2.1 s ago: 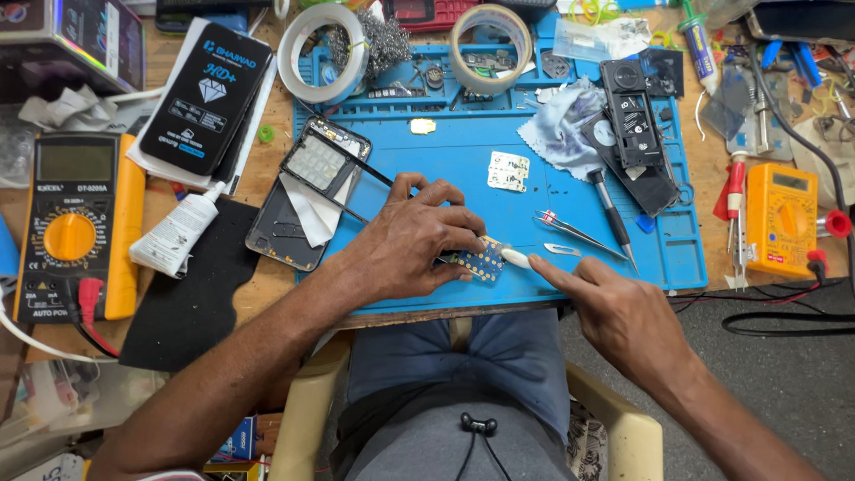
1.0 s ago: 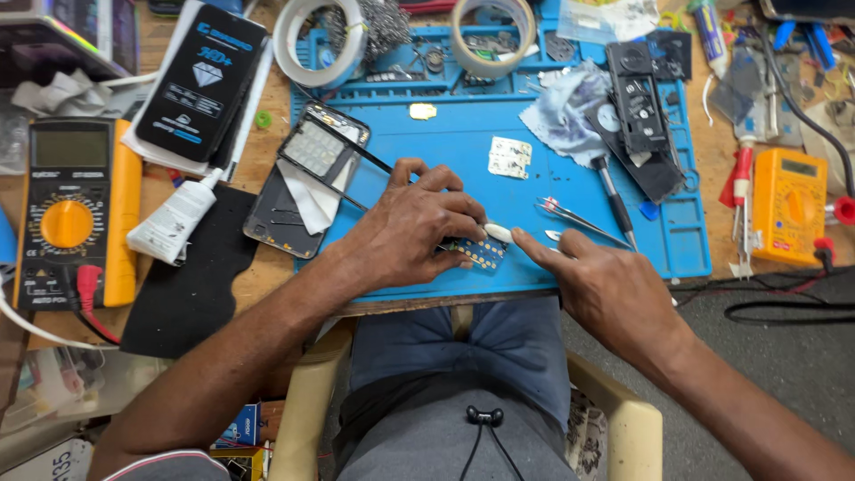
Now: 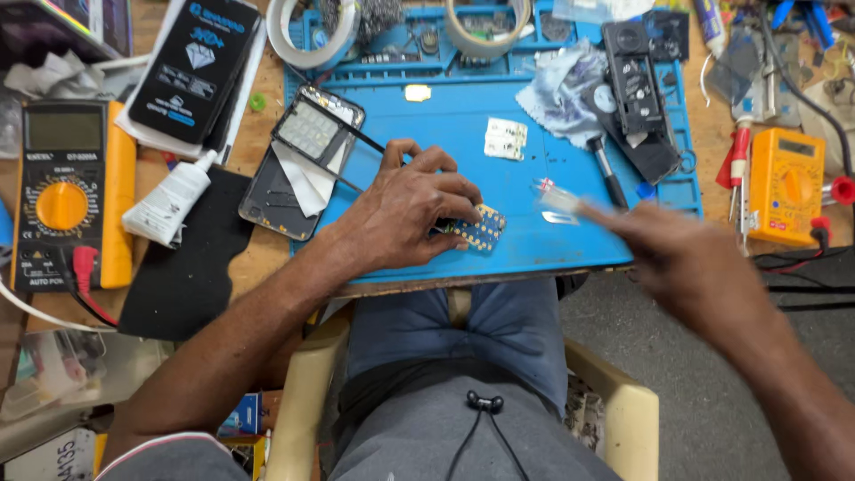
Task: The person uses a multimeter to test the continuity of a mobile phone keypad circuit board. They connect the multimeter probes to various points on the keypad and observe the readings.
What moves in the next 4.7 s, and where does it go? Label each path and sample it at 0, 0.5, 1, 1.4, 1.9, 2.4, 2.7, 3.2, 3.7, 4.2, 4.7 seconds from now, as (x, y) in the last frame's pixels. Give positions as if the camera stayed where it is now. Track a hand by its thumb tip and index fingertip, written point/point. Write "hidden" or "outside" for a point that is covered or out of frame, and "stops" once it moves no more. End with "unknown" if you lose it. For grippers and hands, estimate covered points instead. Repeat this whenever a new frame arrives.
green and white toothbrush: (615, 224) (694, 177) (697, 143) stops
blue keypad circuit board with screen: (468, 224) (443, 220) (443, 220) (443, 220) (443, 220) (450, 233) (444, 228) stops
small scalpel blade: (560, 218) (560, 218) (537, 228) (515, 268) (483, 327) (510, 230) (500, 229) stops
left hand: (460, 251)/(470, 230) (452, 317)/(471, 270) (438, 452)/(455, 409) (460, 376)/(467, 339) (482, 325)/(467, 341) (468, 276)/(481, 211) (468, 267)/(479, 200) stops
right hand: (618, 247)/(583, 209) (694, 197)/(699, 167) (558, 244)/(541, 220) (558, 228)/(550, 206) (495, 352)/(498, 318) (519, 242)/(513, 226) (512, 239)/(507, 227) (507, 238)/(507, 226) (505, 233)/(506, 224) stops

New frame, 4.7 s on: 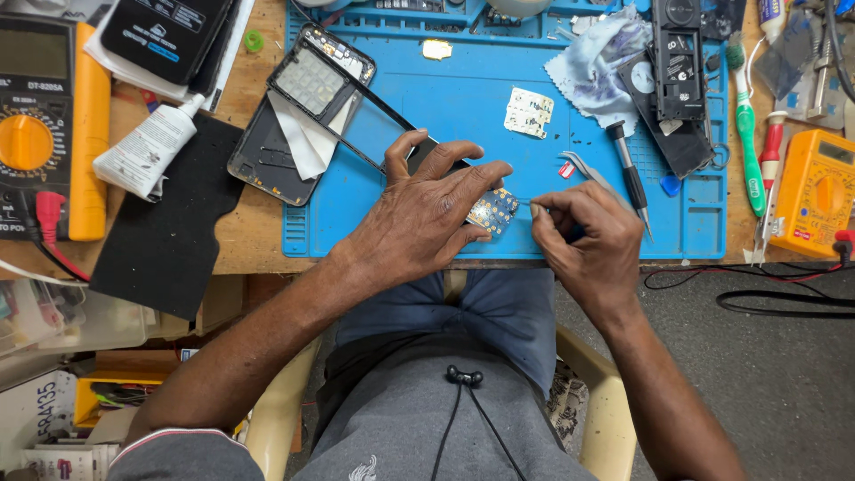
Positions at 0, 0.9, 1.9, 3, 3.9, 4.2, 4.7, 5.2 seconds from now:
blue keypad circuit board with screen: (470, 198) (471, 200) (471, 197) (480, 174) (468, 190) stops
black phone front frame with keypad: (337, 103) (337, 103) (337, 103) (398, 70) (407, 71) stops
small scalpel blade: (525, 200) (524, 201) (518, 201) (558, 194) stops
red test probe with lead: hidden hidden hidden hidden hidden hidden (523, 335) (613, 379)
black test probe with lead: hidden hidden hidden hidden hidden hidden (646, 428) (664, 423)
left hand: (487, 242)/(506, 166) (488, 243)/(505, 169) (492, 243)/(507, 168) (341, 144)/(356, 95) (459, 390)/(477, 362) (549, 368)/(555, 332) (612, 422)/(643, 405) (572, 392)/(616, 336)
right hand: (535, 208)/(537, 199) (532, 212)/(534, 201) (526, 215)/(527, 202) (484, 231)/(520, 168) (658, 295)/(690, 284) (656, 307)/(635, 308) (593, 390)/(609, 350) (584, 366)/(594, 348)

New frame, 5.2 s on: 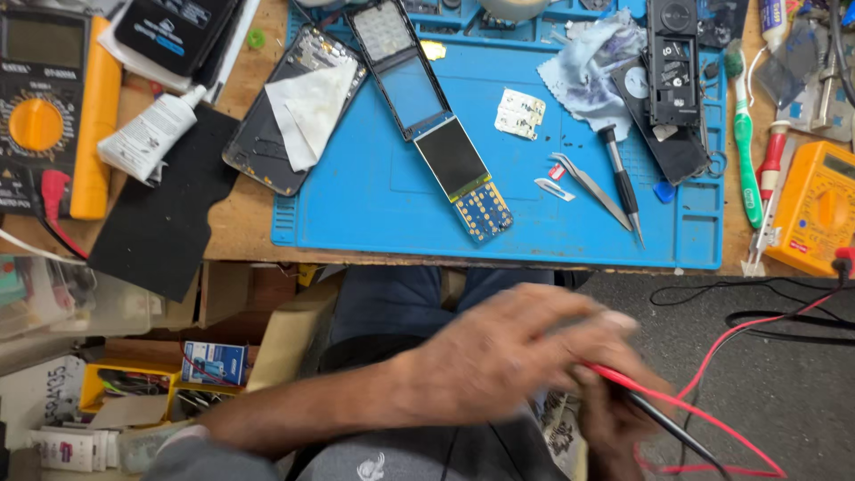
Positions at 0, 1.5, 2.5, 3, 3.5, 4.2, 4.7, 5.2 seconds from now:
black phone front frame with keypad: (399, 67) (399, 67) (439, 50) (426, 86) stops
red test probe with lead: (608, 374) (412, 227) (436, 107) (426, 252) (430, 264) stops
black test probe with lead: (661, 421) (513, 255) (515, 213) (594, 249) (549, 263) (543, 262) stops
left hand: (566, 386)/(607, 328) (445, 212)/(430, 204) (457, 111)/(439, 94) (442, 252)/(420, 253) (463, 256)/(457, 249) stops
right hand: (582, 363)/(592, 346) (487, 242)/(491, 215) (462, 232)/(508, 173) (570, 218)/(587, 203) (514, 245)/(526, 236) (509, 244)/(519, 238) stops

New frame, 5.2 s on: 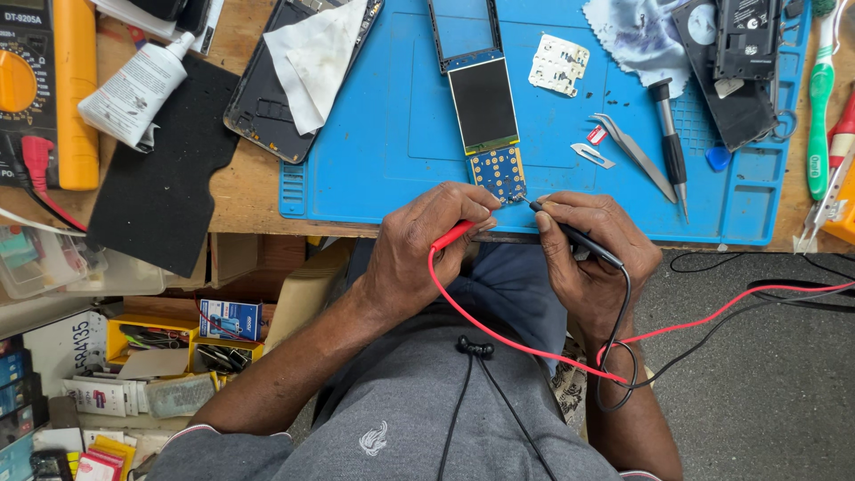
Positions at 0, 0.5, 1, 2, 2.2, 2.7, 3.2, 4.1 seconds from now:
red test probe with lead: (456, 234) (455, 237) (456, 240) (412, 219) (399, 210) (547, 314) hidden hidden
black test probe with lead: (577, 235) (581, 229) (594, 214) (571, 217) (584, 219) (594, 352) hidden hidden
left hand: (490, 225)/(482, 218) (485, 226)/(477, 220) (480, 222)/(480, 220) (449, 205)/(430, 207) (431, 204)/(419, 206) (517, 328)/(547, 296) (733, 318)/(813, 274) (692, 289)/(752, 247)
right hand: (538, 212)/(549, 207) (541, 209)/(547, 203) (557, 198)/(560, 197) (541, 214)/(550, 211) (551, 210)/(561, 207) (620, 343)/(600, 355) outside/(849, 215) (763, 177)/(767, 187)

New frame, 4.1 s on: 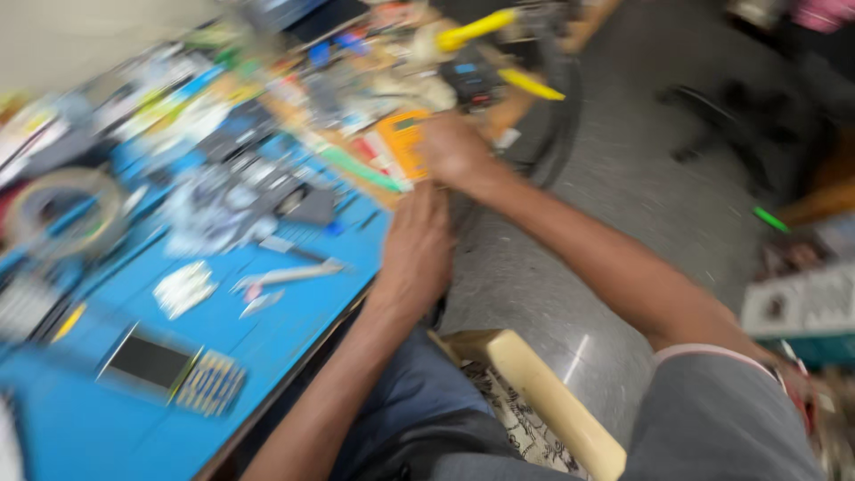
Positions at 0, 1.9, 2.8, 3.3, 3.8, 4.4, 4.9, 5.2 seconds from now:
large orange and black multimeter: hidden outside outside outside outside outside (154, 432) (198, 375)
red and black leads with grey probe: hidden hidden hidden hidden hidden hidden outside (306, 423)
black smartphone housing with white tissue: (62, 402) (62, 402) (38, 432) (0, 471) outside stops
left hand: (447, 237)/(437, 188) outside outside outside outside outside outside (285, 470)/(279, 441)
right hand: (415, 150)/(428, 149) (388, 235)/(381, 203) (95, 442)/outside (79, 448)/outside outside outside (96, 423)/(62, 351) (225, 354)/(176, 351)

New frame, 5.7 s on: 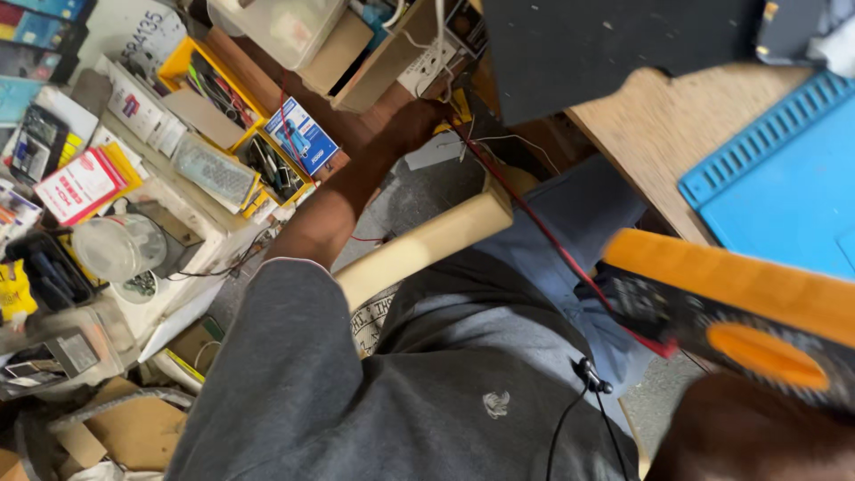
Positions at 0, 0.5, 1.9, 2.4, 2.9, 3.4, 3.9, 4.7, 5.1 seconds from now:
large orange and black multimeter: (761, 334) (743, 331) (794, 241) (786, 235) (829, 261) outside outside outside hidden
red and black leads with grey probe: (508, 194) (546, 213) (634, 259) (639, 260) (666, 267) (646, 405) (505, 408) outside outside
left hand: (445, 124)/(460, 121) (460, 143)/(476, 140) (678, 362)/(753, 268) (680, 354)/(752, 281) (698, 375)/(762, 275) (700, 331)/(699, 341) (473, 371)/(499, 357) outside outside
right hand: (808, 381)/(852, 367) (812, 356)/outside (787, 270)/(810, 295) (802, 237)/(797, 276) (773, 407)/outside (817, 430)/outside outside/(624, 474) outside outside

